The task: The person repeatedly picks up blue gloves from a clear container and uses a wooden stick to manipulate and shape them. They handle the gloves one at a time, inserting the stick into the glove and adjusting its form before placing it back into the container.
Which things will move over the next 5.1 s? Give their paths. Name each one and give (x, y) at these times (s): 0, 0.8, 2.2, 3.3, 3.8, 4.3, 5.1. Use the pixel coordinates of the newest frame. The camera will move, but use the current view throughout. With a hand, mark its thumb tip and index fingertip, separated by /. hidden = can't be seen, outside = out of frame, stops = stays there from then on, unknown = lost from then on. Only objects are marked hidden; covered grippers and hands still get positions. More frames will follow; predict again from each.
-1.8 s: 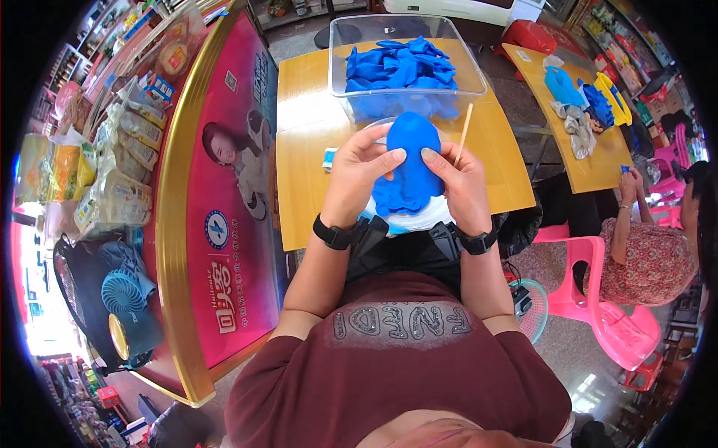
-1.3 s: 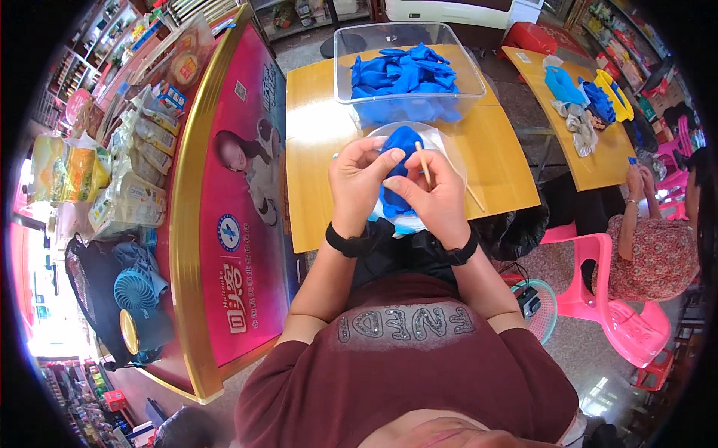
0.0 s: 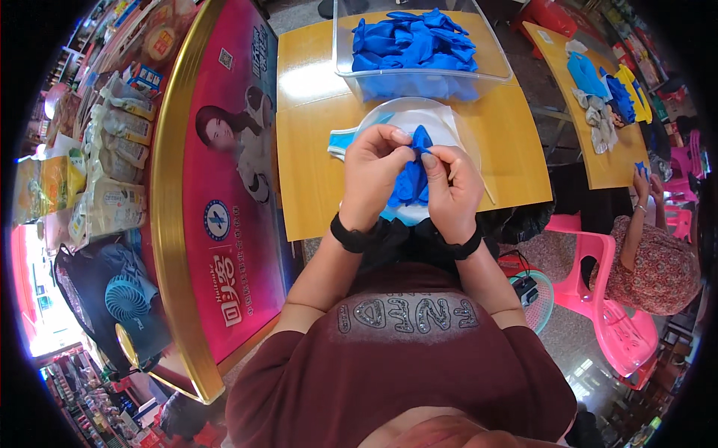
blue fabric glove: (416, 157) (429, 164) (413, 173) (424, 176) (423, 142) (371, 115) (398, 122)
wooden stick: hidden hidden (484, 164) (470, 129) (496, 131) (402, 141) (426, 122)
left hand: (412, 150)/(407, 134) (408, 133)/(424, 123) (423, 172)/(420, 149) (432, 167)/(451, 141) (419, 139)/(418, 135) (353, 106)/(386, 119) (377, 114)/(399, 123)
right hand: (425, 158)/(429, 154) (436, 153)/(436, 141) (437, 163)/(434, 161) (447, 141)/(438, 142) (461, 137)/(450, 138) (419, 160)/(413, 164) (437, 148)/(427, 156)

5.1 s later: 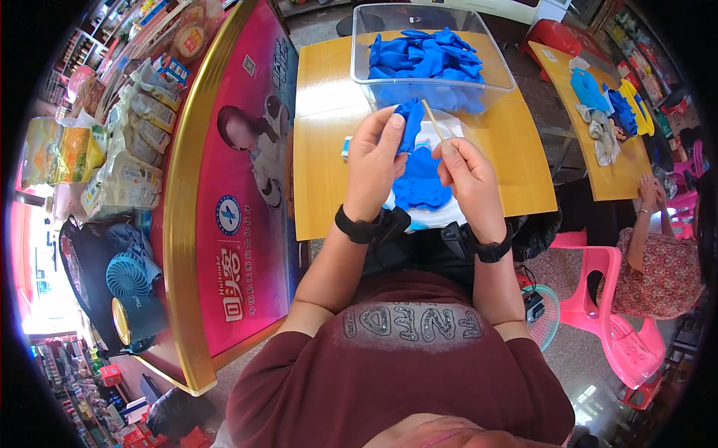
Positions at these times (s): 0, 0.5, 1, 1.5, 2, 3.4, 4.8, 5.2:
blue fabric glove: (409, 123) (435, 145) (392, 122) (384, 116) (420, 132) (402, 140) (414, 144) (418, 130)
wooden stick: (435, 125) (467, 127) (428, 130) (410, 146) hidden (425, 151) hidden (425, 160)
left hand: (390, 115)/(410, 125) (423, 130)/(432, 142) (374, 109)/(386, 128) (365, 108)/(380, 125) (410, 126)/(419, 141) (391, 119)/(396, 111) (401, 124)/(411, 127) (400, 122)/(408, 113)
right hand: (445, 149)/(436, 158) (445, 151)/(445, 160) (437, 157)/(426, 167) (426, 165)/(418, 175) (439, 152)/(430, 161) (426, 159)/(416, 168) (432, 159)/(421, 164) (430, 160)/(425, 163)

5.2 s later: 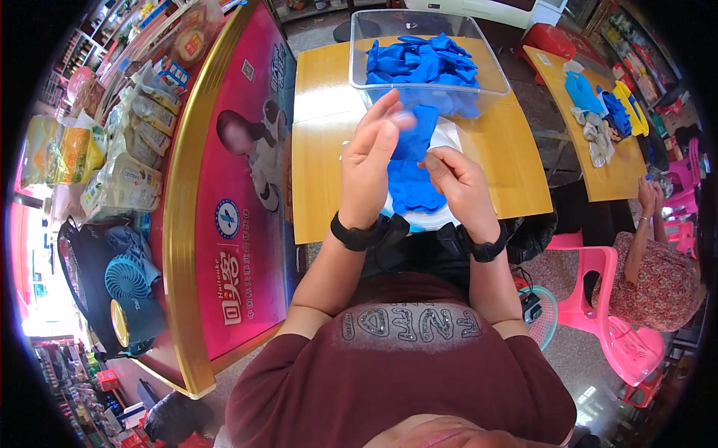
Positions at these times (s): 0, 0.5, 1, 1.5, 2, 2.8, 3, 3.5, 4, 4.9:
blue fabric glove: (415, 134) (418, 140) (415, 143) (407, 147) (412, 142) (401, 157) (403, 156) (411, 160) (410, 162) (399, 145)
left hand: (398, 127)/(406, 118) (416, 134)/(416, 140) (419, 136)/(418, 146) (392, 126)/(409, 137) (404, 135)/(419, 139) (391, 130)/(402, 134) (398, 137)/(410, 144) (423, 143)/(431, 147) (426, 148)/(437, 149) (394, 124)/(403, 132)
right hand: (427, 163)/(422, 167) (439, 157)/(433, 155) (432, 163)/(425, 160) (422, 167)/(413, 173) (433, 160)/(420, 174) (419, 169)/(405, 175) (423, 171)/(408, 177) (429, 172)/(426, 164) (433, 166)/(426, 158) (424, 160)/(415, 178)

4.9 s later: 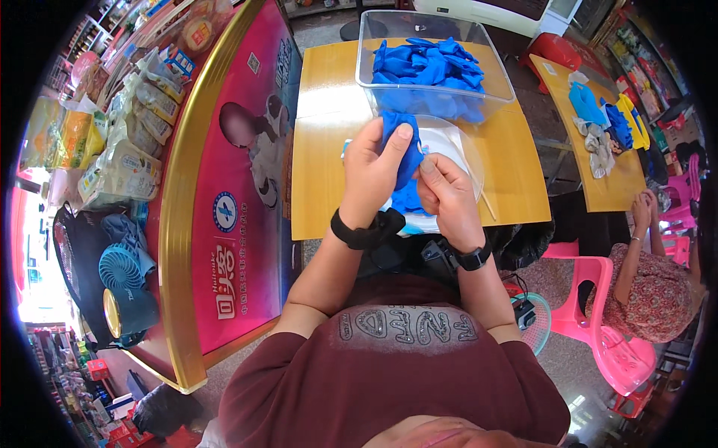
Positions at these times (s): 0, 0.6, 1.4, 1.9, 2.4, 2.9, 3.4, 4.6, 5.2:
blue fabric glove: (404, 146) (410, 150) (410, 156) (415, 149) (405, 155) (428, 128) (424, 136) (416, 139) (405, 63)
wooden stick: hidden hidden hidden hidden (417, 175) hidden hidden (433, 152) (467, 121)
left hand: (400, 125)/(409, 133) (405, 133)/(412, 137) (398, 134)/(411, 134) (399, 122)/(420, 128) (392, 117)/(416, 119) (408, 134)/(417, 122) (412, 133)/(411, 114) (401, 124)/(410, 133) (397, 80)/(389, 72)
right hand: (428, 162)/(418, 179) (426, 163)/(416, 175) (424, 166)/(413, 161) (433, 159)/(425, 162) (422, 181)/(419, 184) (438, 158)/(429, 167) (428, 164)/(422, 163) (440, 152)/(430, 156) (471, 140)/(460, 145)

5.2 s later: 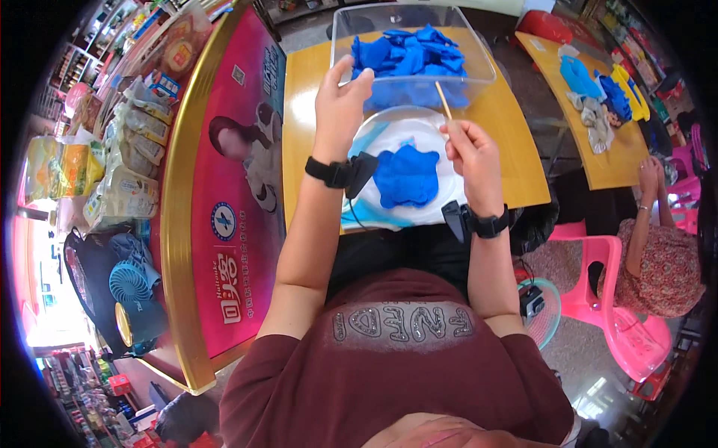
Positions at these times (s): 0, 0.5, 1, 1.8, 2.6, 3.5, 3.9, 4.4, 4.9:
wooden stick: (445, 106) (426, 110) (423, 126) (407, 131) (435, 150) (447, 135) (450, 126) (420, 138) (433, 131)
blue fabric glove: (406, 176) (420, 184) (420, 182) (386, 160) (403, 144) (407, 145) (407, 146) (401, 137) (399, 150)
left hand: (369, 75)/(362, 67) (404, 173)/(396, 162) (392, 175)/(397, 171) (366, 134)/(376, 124) (409, 141)/(408, 139) (401, 136)/(403, 137) (405, 141)/(403, 136) (396, 136)/(392, 130) (396, 144)/(384, 126)
right hand: (452, 125)/(442, 132) (436, 131)/(427, 135) (422, 144)/(425, 146) (406, 152)/(405, 143) (406, 151)/(412, 156) (416, 148)/(415, 146) (423, 141)/(419, 138) (405, 151)/(407, 148) (408, 150)/(408, 147)

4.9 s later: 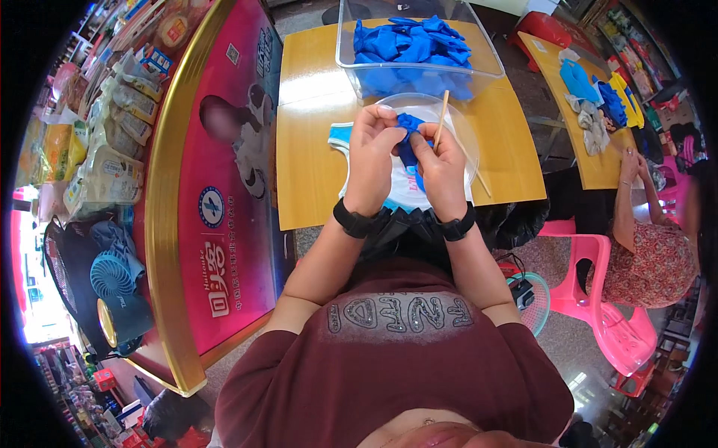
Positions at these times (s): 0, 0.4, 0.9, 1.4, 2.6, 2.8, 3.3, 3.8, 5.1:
wooden stick: (441, 121) (431, 122) (439, 110) (456, 114) (444, 132) (458, 123) (455, 123) (451, 121) (458, 112)
blue fabric glove: (408, 137) (402, 135) (411, 145) (402, 164) (424, 137) (426, 134) (423, 127) (422, 133) (418, 145)
left hand: (404, 131)/(393, 111) (393, 126)/(388, 108) (395, 127)/(396, 112) (394, 122)/(400, 108) (422, 139)/(418, 115) (419, 134)/(417, 120) (409, 127)/(406, 120) (415, 138)/(412, 118) (410, 124)/(418, 122)
right hand: (414, 138)/(413, 135) (411, 141)/(408, 141) (417, 140)/(414, 135) (430, 131)/(424, 132) (423, 138)/(424, 139) (431, 132)/(432, 133) (422, 133)/(426, 132) stops

